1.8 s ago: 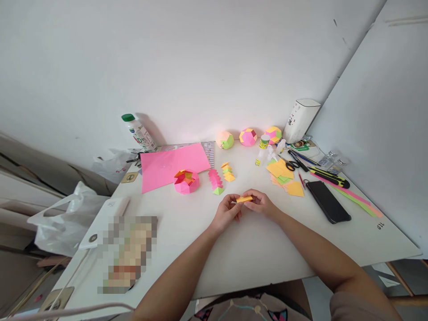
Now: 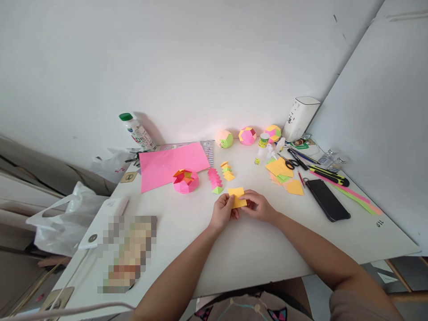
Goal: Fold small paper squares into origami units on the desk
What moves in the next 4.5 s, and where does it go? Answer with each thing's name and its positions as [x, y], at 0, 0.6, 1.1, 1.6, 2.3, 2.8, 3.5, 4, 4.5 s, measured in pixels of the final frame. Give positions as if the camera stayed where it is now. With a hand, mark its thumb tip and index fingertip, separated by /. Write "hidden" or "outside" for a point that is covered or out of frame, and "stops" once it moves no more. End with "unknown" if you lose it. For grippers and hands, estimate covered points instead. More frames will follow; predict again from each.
left hand: [236, 194]/[235, 200] [241, 199]/[241, 201] [242, 199]/[241, 203] [241, 199]/[240, 201] [243, 199]/[240, 205] [243, 200]/[239, 206] [243, 200]/[239, 207] [245, 203]/[241, 210] [242, 199]/[238, 206]
right hand: [244, 208]/[239, 202] [245, 200]/[244, 201] [246, 201]/[245, 202] [245, 200]/[243, 196] [245, 199]/[246, 204] [245, 199]/[247, 205] [245, 200]/[246, 204] [245, 206]/[244, 205] [247, 198]/[246, 200]

